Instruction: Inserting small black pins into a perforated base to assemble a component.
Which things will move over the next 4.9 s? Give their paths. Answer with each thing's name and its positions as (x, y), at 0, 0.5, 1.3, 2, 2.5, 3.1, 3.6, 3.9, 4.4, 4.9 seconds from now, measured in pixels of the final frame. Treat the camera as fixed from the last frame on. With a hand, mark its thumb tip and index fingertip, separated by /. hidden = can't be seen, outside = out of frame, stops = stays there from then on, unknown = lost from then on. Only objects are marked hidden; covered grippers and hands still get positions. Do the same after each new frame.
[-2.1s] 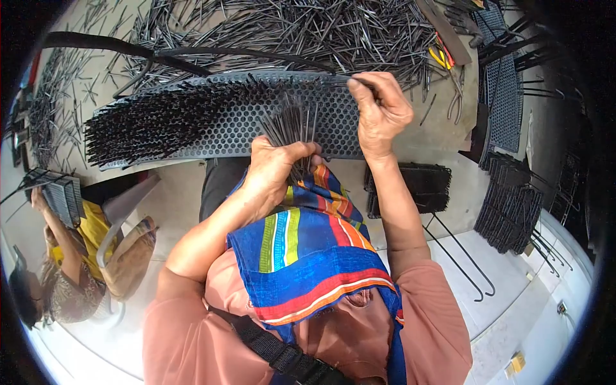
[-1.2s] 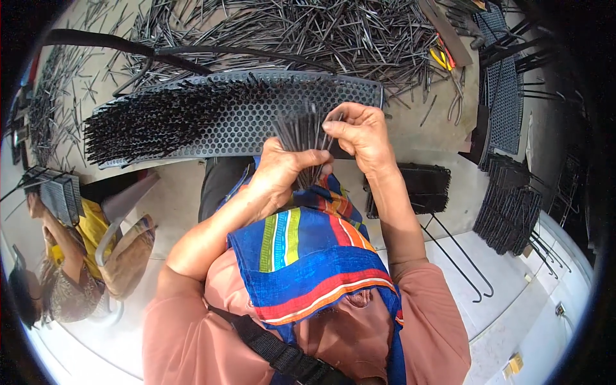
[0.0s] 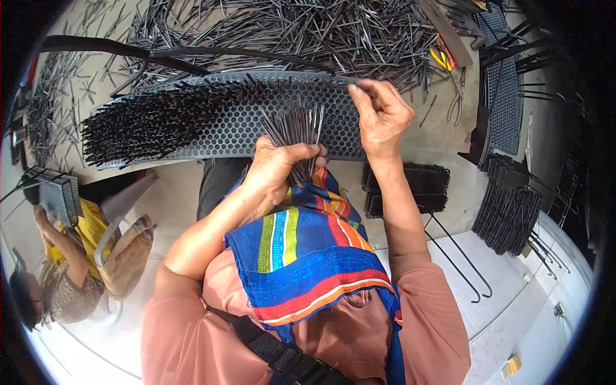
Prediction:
bundle of black pins: (296, 134) (299, 137) (300, 139) (306, 141) (304, 139) (303, 139) (303, 145) (277, 142) stops
black pin: hidden (333, 139) (380, 86) hidden hidden hidden hidden hidden hidden hidden
black pin: hidden hidden hidden (328, 145) (393, 88) (369, 87) hidden hidden hidden hidden
black pin: hidden hidden hidden hidden hidden hidden (326, 152) (323, 129) (312, 82) (299, 79)
left hand: (316, 149)/(317, 141) (321, 154)/(323, 143) (318, 152)/(322, 150) (327, 157)/(330, 146) (319, 154)/(323, 149) (321, 154)/(324, 150) (326, 161)/(327, 151) (302, 152)/(303, 145) (290, 151)/(296, 147) (295, 154)/(299, 154)
right hand: (349, 90)/(357, 81) (337, 121)/(338, 117) (380, 85)/(383, 82) (328, 135)/(330, 132) (400, 90)/(401, 86) (373, 92)/(377, 84) (336, 132)/(339, 125) (332, 115)/(334, 110) (317, 84)/(320, 78) (308, 82)/(307, 75)

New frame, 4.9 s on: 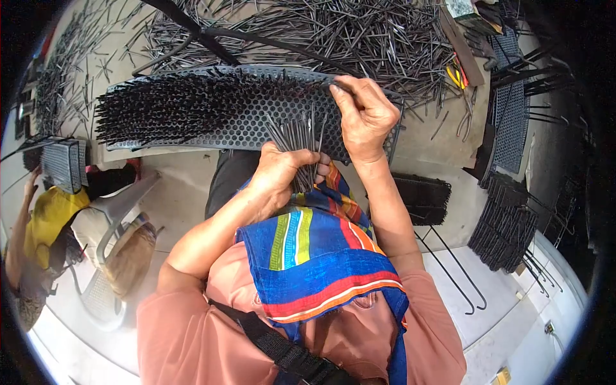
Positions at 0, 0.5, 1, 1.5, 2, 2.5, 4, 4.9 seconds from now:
bundle of black pins: (299, 141) (307, 151) (304, 138) (306, 136) (305, 137) (303, 135) (296, 148) (289, 142)
black pin: hidden (327, 147) (356, 88) (348, 87) hidden hidden hidden hidden
black pin: hidden hidden hidden hidden hidden hidden (326, 154) (325, 114)
left hand: (317, 155)/(320, 155) (324, 168)/(330, 157) (323, 151)/(328, 150) (323, 148)/(326, 145) (325, 149)/(330, 141) (322, 144)/(325, 140) (320, 159)/(324, 149) (309, 151)/(313, 147)
right hand: (338, 86)/(339, 80) (328, 128)/(330, 125) (359, 92)/(366, 88) (351, 93)/(357, 85) (335, 117)/(338, 110) (381, 106)/(385, 102) (327, 135)/(329, 131) (329, 115)/(330, 108)

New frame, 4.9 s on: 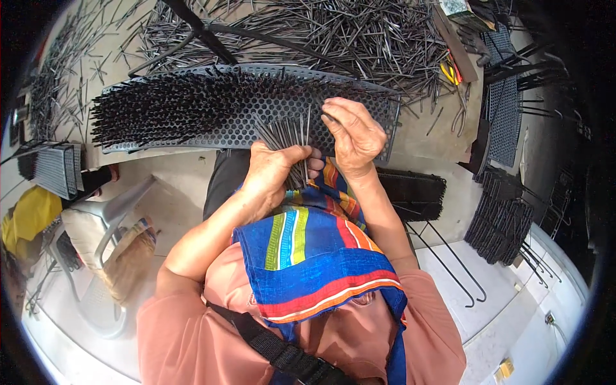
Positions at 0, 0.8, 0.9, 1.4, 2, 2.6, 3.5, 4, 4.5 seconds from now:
bundle of black pins: (288, 141) (290, 141) (293, 141) (287, 138) (296, 140) (298, 137) (309, 138) (318, 144) (311, 138)
black pin: hidden (313, 130) (319, 135) (341, 119) (351, 94) (336, 89) hidden hidden hidden
black pin: hidden hidden hidden hidden hidden hidden (332, 146) (340, 152) (368, 126)
left hand: (308, 149)/(312, 145) (312, 148)/(315, 142) (318, 150)/(321, 143) (311, 143)/(315, 136) (317, 148)/(319, 147) (317, 146)/(320, 145) (323, 145)/(329, 140) (334, 157)/(341, 149) (331, 147)/(336, 141)
right hand: (328, 113)/(329, 106) (326, 108)/(329, 105) (318, 122)/(320, 122) (355, 105)/(359, 101) (357, 94)/(362, 89) (344, 93)/(346, 86) (338, 132)/(336, 133) (352, 125)/(348, 123) (385, 114)/(385, 112)

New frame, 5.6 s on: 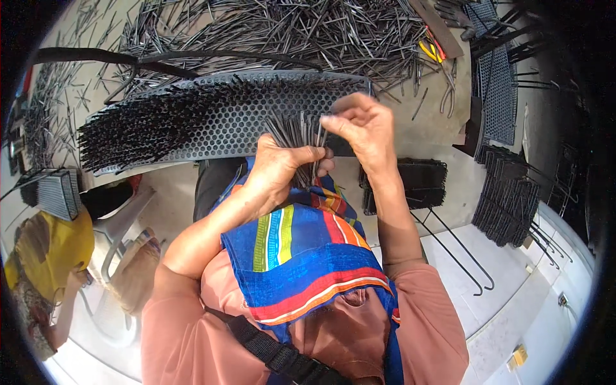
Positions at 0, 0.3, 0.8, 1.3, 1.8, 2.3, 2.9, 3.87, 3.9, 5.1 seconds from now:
bundle of black pins: (298, 140) (294, 138) (298, 139) (299, 137) (298, 137) (301, 138) (299, 139) (280, 138) stops
black pin: hidden (348, 112) (357, 83) hidden hidden hidden hidden hidden hidden hidden
black pin: hidden hidden hidden hidden (379, 94) (360, 86) hidden hidden hidden hidden
black pin: hidden hidden hidden hidden hidden hidden hidden (323, 96) (323, 96) (310, 80)
left hand: (321, 149)/(323, 140) (314, 146)/(317, 140) (316, 146)/(318, 140) (320, 150)/(322, 139) (312, 147)/(317, 140) (317, 150)/(321, 142) (317, 152)/(321, 141) (296, 145)/(302, 141) (296, 144)/(302, 141) (299, 139)/(302, 137)
right hand: (329, 114)/(336, 105) (363, 95)/(364, 91) (357, 85)/(362, 79) (339, 111)/(342, 107) (389, 93)/(395, 89) (367, 90)/(371, 86) (340, 123)/(343, 112) (324, 98)/(333, 91) (324, 99)/(332, 92) (320, 87)/(317, 78)

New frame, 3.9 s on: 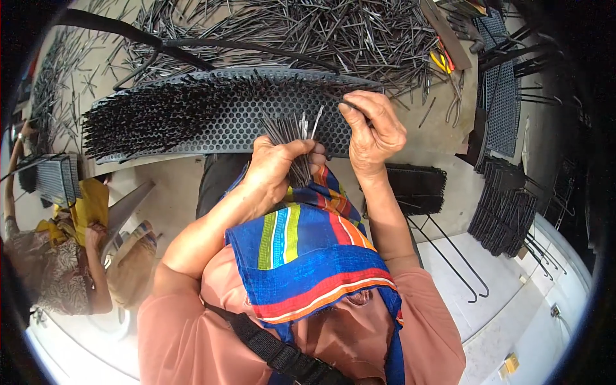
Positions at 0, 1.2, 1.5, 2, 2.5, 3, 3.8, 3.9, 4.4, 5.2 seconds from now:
bundle of black pins: (293, 137) (294, 135) (299, 136) (305, 137) (307, 140) (300, 135) (308, 134) (311, 137) (306, 138) (288, 162)
black pin: (341, 99) (329, 83) hidden hidden hidden hidden hidden hidden hidden hidden
black pin: hidden hidden hidden (328, 138) (329, 139) (356, 93) hidden hidden hidden hidden
black pin: hidden hidden hidden hidden hidden hidden (334, 131) (339, 134) (371, 93) (349, 91)
left hand: (309, 145)/(314, 142) (312, 140)/(315, 137) (317, 144)/(320, 139) (328, 144)/(332, 136) (330, 144)/(334, 138) (316, 139)/(322, 137) (328, 142)/(332, 138) (333, 144)/(337, 139) (321, 148)/(326, 140) (301, 174)/(307, 168)
right hand: (341, 102)/(350, 96) (338, 90)/(336, 81) (338, 104)/(346, 94) (330, 127)/(334, 119) (328, 128)/(328, 125) (366, 93)/(373, 88) (345, 115)/(346, 110) (334, 130)/(334, 125) (382, 95)/(390, 94) (359, 96)/(359, 88)

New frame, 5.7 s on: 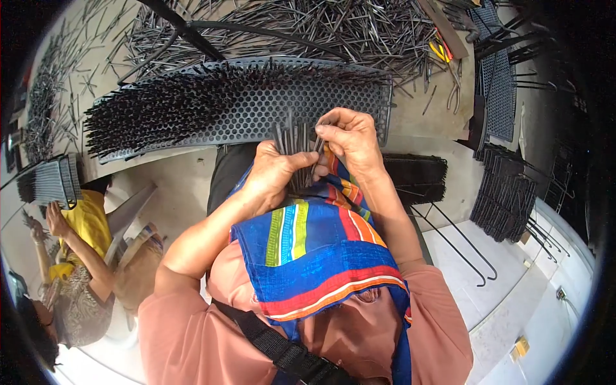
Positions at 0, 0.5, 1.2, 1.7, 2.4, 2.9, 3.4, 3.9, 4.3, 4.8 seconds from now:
bundle of black pins: (296, 145) (274, 139) (277, 134) (275, 133) (285, 129) (288, 129) (296, 132) (286, 129) (292, 131) (288, 134)
black pin: (317, 147) (315, 76) hidden hidden hidden hidden hidden hidden hidden hidden
black pin: hidden hidden (298, 129) (334, 83) (321, 75) (317, 76) hidden hidden hidden hidden
black pin: hidden hidden hidden hidden hidden hidden (322, 133) (342, 82) (340, 76) (325, 77)
left hand: (315, 155)/(318, 145) (290, 144)/(293, 135) (294, 139)/(296, 132) (291, 135)/(295, 127) (300, 135)/(301, 129) (303, 136)/(306, 130) (314, 140)/(318, 132) (300, 135)/(306, 127) (304, 137)/(306, 129) (303, 140)/(305, 131)
right hand: (319, 128)/(319, 122) (319, 76)/(323, 71) (309, 100)/(311, 91) (339, 81)/(345, 75) (326, 75)/(330, 70) (324, 77)/(327, 71) (317, 116)/(319, 110) (350, 78)/(358, 74) (345, 76)/(352, 72) (335, 79)/(338, 75)

